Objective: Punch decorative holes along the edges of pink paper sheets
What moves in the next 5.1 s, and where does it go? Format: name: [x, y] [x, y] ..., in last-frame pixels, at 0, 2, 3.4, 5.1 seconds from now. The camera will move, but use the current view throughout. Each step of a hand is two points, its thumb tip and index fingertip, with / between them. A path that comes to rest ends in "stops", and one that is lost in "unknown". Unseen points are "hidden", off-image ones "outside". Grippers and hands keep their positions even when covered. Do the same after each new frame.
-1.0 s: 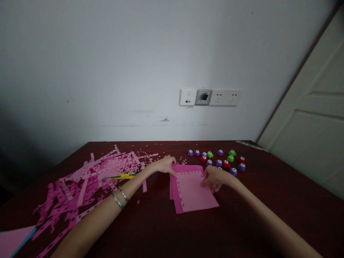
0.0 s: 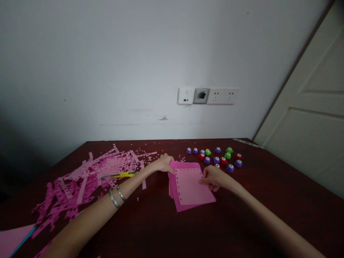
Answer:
stack of pink paper sheets: [191, 186] [192, 187] [163, 148] [241, 146]
left hand: [175, 175]/[174, 167] [171, 162]/[169, 164] [128, 143]/[126, 138] [198, 185]/[198, 170]
right hand: [201, 181]/[204, 179] [194, 182]/[191, 169] [166, 142]/[168, 144] [239, 154]/[241, 152]

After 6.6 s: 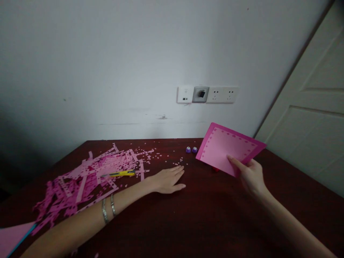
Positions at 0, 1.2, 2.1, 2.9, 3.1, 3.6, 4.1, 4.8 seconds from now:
stack of pink paper sheets: [228, 149] [187, 164] [183, 162] [183, 187] stops
purple craft punch: [207, 159] [207, 159] [207, 159] [207, 159] [207, 159] [209, 152] [199, 153] [195, 161]
red craft punch: [216, 169] [216, 169] [216, 169] [216, 169] [216, 169] [216, 169] [216, 169] [215, 156]
left hand: [184, 187]/[186, 171] [176, 172]/[179, 168] [172, 166]/[175, 159] [177, 173]/[180, 160] [194, 160]/[195, 157] [210, 154]/[208, 155] [197, 153]/[198, 155] [202, 157]/[201, 153]
right hand: [229, 157]/[232, 157] [193, 170]/[193, 165] [194, 171]/[193, 163] [215, 167]/[211, 162] [223, 156]/[217, 156] [222, 151]/[217, 152] [214, 158]/[213, 158] [218, 157]/[212, 156]

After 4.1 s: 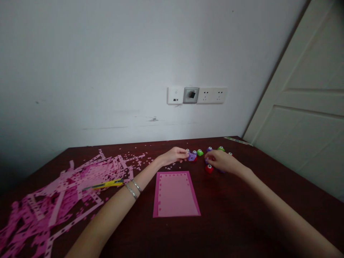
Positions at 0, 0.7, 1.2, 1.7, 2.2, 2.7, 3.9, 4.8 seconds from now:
purple craft punch: [192, 156] [187, 164] stops
red craft punch: [209, 168] [207, 159] [209, 161] [203, 164] [203, 166] [203, 165] [184, 148] [183, 149]
left hand: [190, 157]/[191, 158] [195, 160]/[194, 155] [198, 152]/[198, 152] [200, 162]/[201, 161] [199, 164]/[201, 165] [197, 163]/[199, 164] [180, 148]/[181, 146] [179, 152]/[181, 153]
right hand: [207, 160]/[206, 160] [210, 160]/[205, 158] [213, 162]/[208, 162] [205, 162]/[203, 167] [204, 162]/[202, 168] [204, 162]/[202, 168] [185, 143]/[182, 149] [183, 145]/[181, 151]

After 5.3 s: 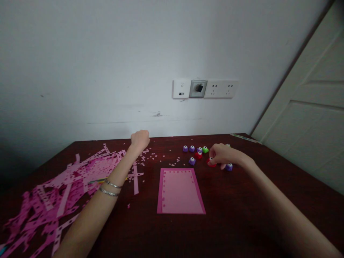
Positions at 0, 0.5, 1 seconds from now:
red craft punch: [198, 155] [198, 155] [204, 142]
left hand: [144, 138]/[145, 136] [197, 154]/[192, 149] [202, 141]/[205, 145]
right hand: [209, 164]/[212, 163] [208, 165]/[210, 162] [217, 149]/[221, 151]

